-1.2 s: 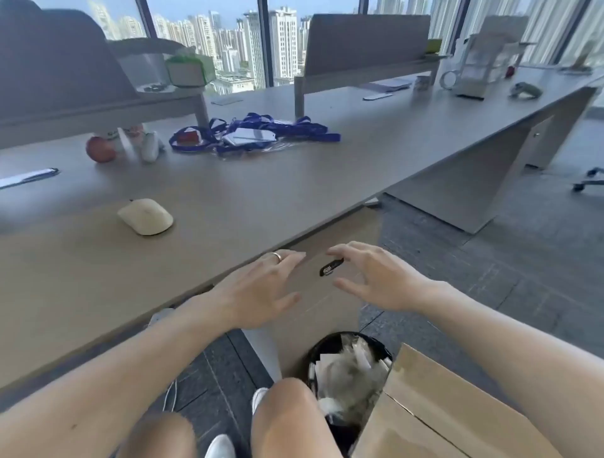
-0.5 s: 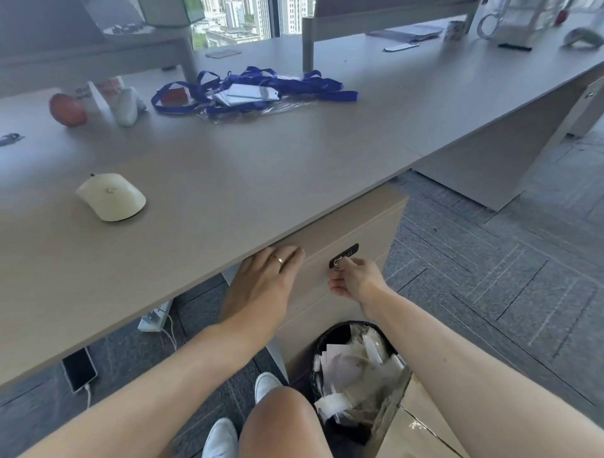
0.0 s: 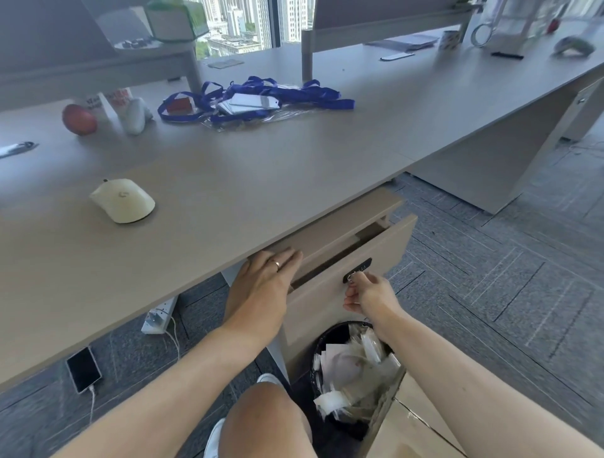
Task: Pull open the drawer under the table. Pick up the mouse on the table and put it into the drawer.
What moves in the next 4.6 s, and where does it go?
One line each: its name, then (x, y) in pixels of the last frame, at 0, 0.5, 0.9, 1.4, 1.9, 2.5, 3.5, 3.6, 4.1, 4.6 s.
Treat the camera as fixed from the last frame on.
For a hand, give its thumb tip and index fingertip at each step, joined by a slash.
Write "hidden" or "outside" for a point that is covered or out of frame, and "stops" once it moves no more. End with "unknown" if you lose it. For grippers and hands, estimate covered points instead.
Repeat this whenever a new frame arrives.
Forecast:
beige wooden drawer with black lock: (340, 281) (375, 307) (388, 320) (388, 320) (387, 313) (375, 301) stops
cream wireless computer mouse: (124, 200) (124, 200) (124, 200) (124, 200) (124, 200) (124, 200) (124, 200) (124, 200) (133, 195) (329, 182)
left hand: (269, 286)/(298, 249) (299, 288)/(299, 248) (315, 309)/(296, 255) (321, 317)/(296, 255) (321, 318)/(297, 255) (221, 259)/(218, 201) outside outside outside (179, 246)/(172, 200)
right hand: (354, 279)/(348, 285) (401, 324)/(393, 331) (425, 350)/(418, 356) (429, 351)/(421, 359) (429, 351)/(420, 360) (402, 260)/(420, 257) (63, 217)/(68, 171) (72, 221)/(73, 181) (114, 206)/(104, 184) (321, 197)/(307, 169)

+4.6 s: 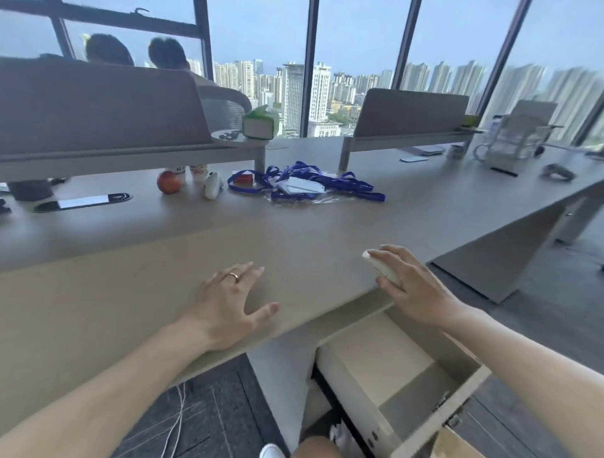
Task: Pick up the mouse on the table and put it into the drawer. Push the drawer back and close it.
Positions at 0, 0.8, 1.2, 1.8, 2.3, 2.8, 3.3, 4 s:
beige wooden drawer with black lock: (411, 392) (411, 392) (411, 392) (411, 392) (411, 392) (415, 421) (408, 407) (369, 359)
cream wireless computer mouse: (381, 266) (425, 318) (412, 332) (397, 351) (398, 349) (416, 362) stops
left hand: (277, 304)/(262, 265) (367, 349)/(396, 327) (353, 329)/(362, 300) (338, 331)/(362, 310) (331, 334)/(368, 304) (382, 354)/(358, 303) (389, 380)/(355, 312) (358, 372)/(359, 312)
right hand: (379, 279)/(368, 255) (425, 333)/(418, 297) (418, 352)/(407, 318) (402, 369)/(388, 339) (396, 365)/(389, 329) (467, 378)/(509, 367) (459, 377)/(458, 380) (404, 322)/(406, 328)

